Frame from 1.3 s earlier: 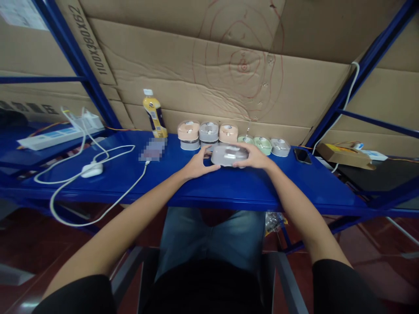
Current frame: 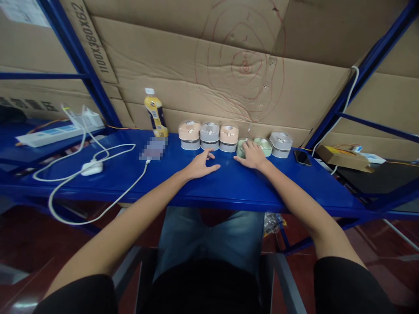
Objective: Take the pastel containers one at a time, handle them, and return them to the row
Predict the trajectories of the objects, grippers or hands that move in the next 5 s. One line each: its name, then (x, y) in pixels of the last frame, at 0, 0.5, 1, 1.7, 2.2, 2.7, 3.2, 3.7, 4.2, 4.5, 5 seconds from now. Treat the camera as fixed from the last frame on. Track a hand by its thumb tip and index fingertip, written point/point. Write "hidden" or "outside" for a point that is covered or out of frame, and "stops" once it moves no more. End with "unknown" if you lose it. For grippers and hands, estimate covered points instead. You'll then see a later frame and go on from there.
green oval container with clear lid: (244, 147) (229, 167) (222, 167) (209, 154) (223, 164) (224, 167) (222, 166) (241, 164) (240, 146) stops
left hand: (220, 167)/(216, 152) (221, 179)/(220, 149) (223, 179)/(222, 154) (209, 158)/(205, 154) (223, 178)/(219, 150) (223, 182)/(222, 148) (222, 183)/(221, 148) (220, 170)/(219, 152) (220, 170)/(219, 154) (220, 170)/(219, 156) (215, 157)/(213, 149)
right hand: (233, 157)/(239, 146) (223, 166)/(225, 146) (230, 164)/(229, 149) (243, 168)/(243, 153) (225, 173)/(220, 153) (220, 177)/(215, 156) (218, 177)/(213, 156) (240, 176)/(245, 158) (250, 148)/(251, 142) (228, 147)/(227, 129) (236, 138)/(238, 122)

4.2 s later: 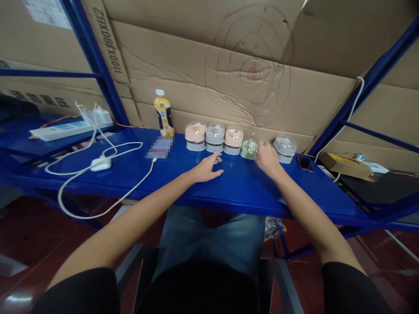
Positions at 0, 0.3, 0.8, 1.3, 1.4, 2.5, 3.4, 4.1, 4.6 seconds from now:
peach oval container with clear lid: (234, 137) (232, 137) (238, 131) (225, 162) (225, 165) (215, 157) (227, 168) (268, 137) (268, 140)
left hand: (223, 172)/(224, 156) (224, 172)/(224, 158) (220, 158)/(218, 151) (221, 165)/(220, 150) (223, 174)/(222, 151) (211, 160)/(209, 157) (224, 182)/(224, 155) (220, 167)/(218, 151) (226, 159)/(229, 148)
right hand: (254, 151)/(255, 146) (232, 150)/(232, 132) (241, 141)/(243, 126) (229, 173)/(224, 151) (224, 175)/(222, 154) (242, 169)/(241, 154) (224, 178)/(220, 157) (263, 140)/(275, 135) (249, 143)/(259, 133)

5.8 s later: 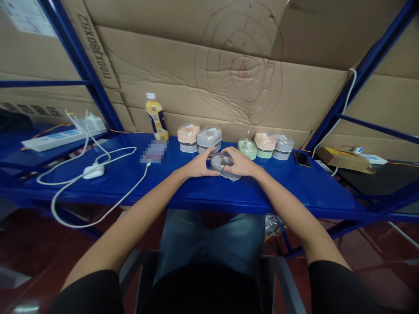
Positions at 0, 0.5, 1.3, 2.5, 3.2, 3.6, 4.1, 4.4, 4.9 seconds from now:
gray oval container with clear lid: (225, 165) (223, 169) (213, 161) (230, 162) (244, 138) stops
peach oval container with clear lid: (188, 133) (188, 133) (188, 133) (188, 133) (188, 133) (190, 133) (190, 133) (199, 123) (222, 167)
left hand: (220, 175)/(220, 149) (220, 180)/(223, 164) (212, 169)/(210, 151) (216, 154)/(216, 140) (221, 150)/(221, 137) (201, 131)/(191, 120) (198, 136)/(187, 125) (201, 137)/(194, 117) (217, 181)/(221, 150)
right hand: (220, 170)/(219, 155) (232, 159)/(233, 147) (233, 162)/(232, 146) (233, 171)/(230, 152) (234, 138)/(248, 132) (234, 138)/(244, 132) (225, 148)/(228, 145) (229, 145)/(234, 132) (220, 180)/(217, 159)

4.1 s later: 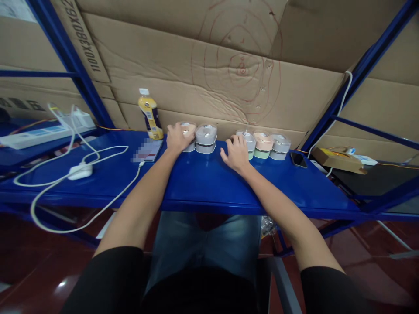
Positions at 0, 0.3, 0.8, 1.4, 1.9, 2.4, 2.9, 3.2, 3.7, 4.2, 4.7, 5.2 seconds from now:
peach oval container with clear lid: (186, 132) (196, 122) (218, 168) (223, 170) (205, 159) (219, 169) (221, 171) (217, 167) (230, 148) stops
gray oval container with clear lid: (206, 134) (206, 134) (206, 134) (206, 134) (206, 134) (206, 134) (206, 134) (206, 134) (206, 134) (208, 134) (222, 165) (223, 168)
left hand: (194, 136)/(182, 124) (198, 137)/(190, 116) (214, 182)/(218, 150) (217, 176)/(221, 170) (206, 166)/(204, 156) (219, 182)/(218, 151) (220, 184)/(221, 155) (213, 179)/(215, 159) (222, 153)/(225, 147) (215, 139)/(205, 128) (218, 181)/(224, 151) (218, 178)/(223, 169)
right hand: (222, 148)/(225, 145) (226, 145)/(232, 132) (217, 181)/(214, 159) (235, 150)/(237, 142) (234, 164)/(235, 148) (218, 178)/(214, 156) (219, 181)/(214, 159) (226, 169)/(224, 154) (235, 152)/(235, 152) (239, 149)/(239, 152) (220, 181)/(216, 153) (239, 155)/(244, 143)

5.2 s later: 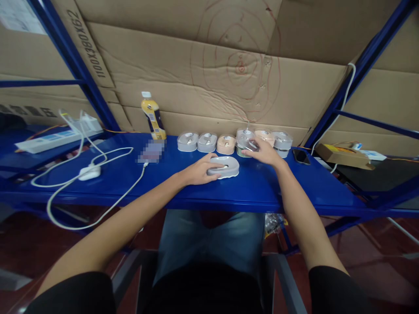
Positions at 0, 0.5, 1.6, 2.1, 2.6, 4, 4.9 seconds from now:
gray oval container with clear lid: (224, 167) (214, 159) (211, 142) (228, 135) stops
gray oval container with clear lid: (207, 142) (207, 142) (207, 142) (207, 142) (208, 143) (214, 158) (219, 167)
left hand: (219, 176)/(225, 167) (212, 169)/(211, 152) (216, 154)/(206, 134) (235, 139)/(222, 128) (213, 143)/(211, 140) (211, 165)/(212, 161) (221, 181)/(217, 150)
right hand: (240, 153)/(245, 141) (238, 160)/(240, 145) (239, 140)/(238, 137) (251, 131)/(247, 141) (251, 132)/(248, 142) (238, 154)/(241, 145) (222, 178)/(216, 155)

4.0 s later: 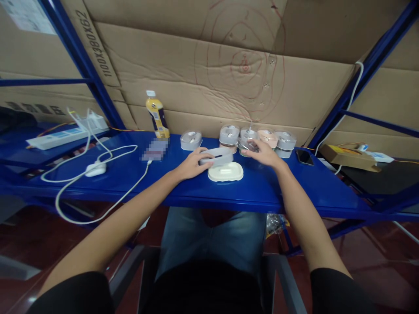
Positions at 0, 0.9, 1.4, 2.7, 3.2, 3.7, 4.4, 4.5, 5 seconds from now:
gray oval container with clear lid: (217, 157) (223, 166) (223, 168) (210, 142) stops
gray oval container with clear lid: (191, 140) (191, 140) (191, 140) (191, 140) (190, 141) (219, 168) (219, 158) (210, 156) (226, 163)
left hand: (213, 164)/(215, 160) (223, 180)/(220, 149) (222, 182)/(223, 153) (207, 147)/(207, 140) (199, 149)/(189, 139) (218, 182)/(221, 157) (217, 166)/(219, 161) (211, 163)/(211, 157) (227, 177)/(221, 149)
right hand: (241, 153)/(244, 144) (224, 177)/(219, 154) (223, 178)/(216, 157) (226, 160)/(224, 154) (227, 159)/(226, 156) (216, 181)/(214, 152) (240, 149)/(244, 142) (240, 151)/(243, 144) (225, 173)/(221, 153)

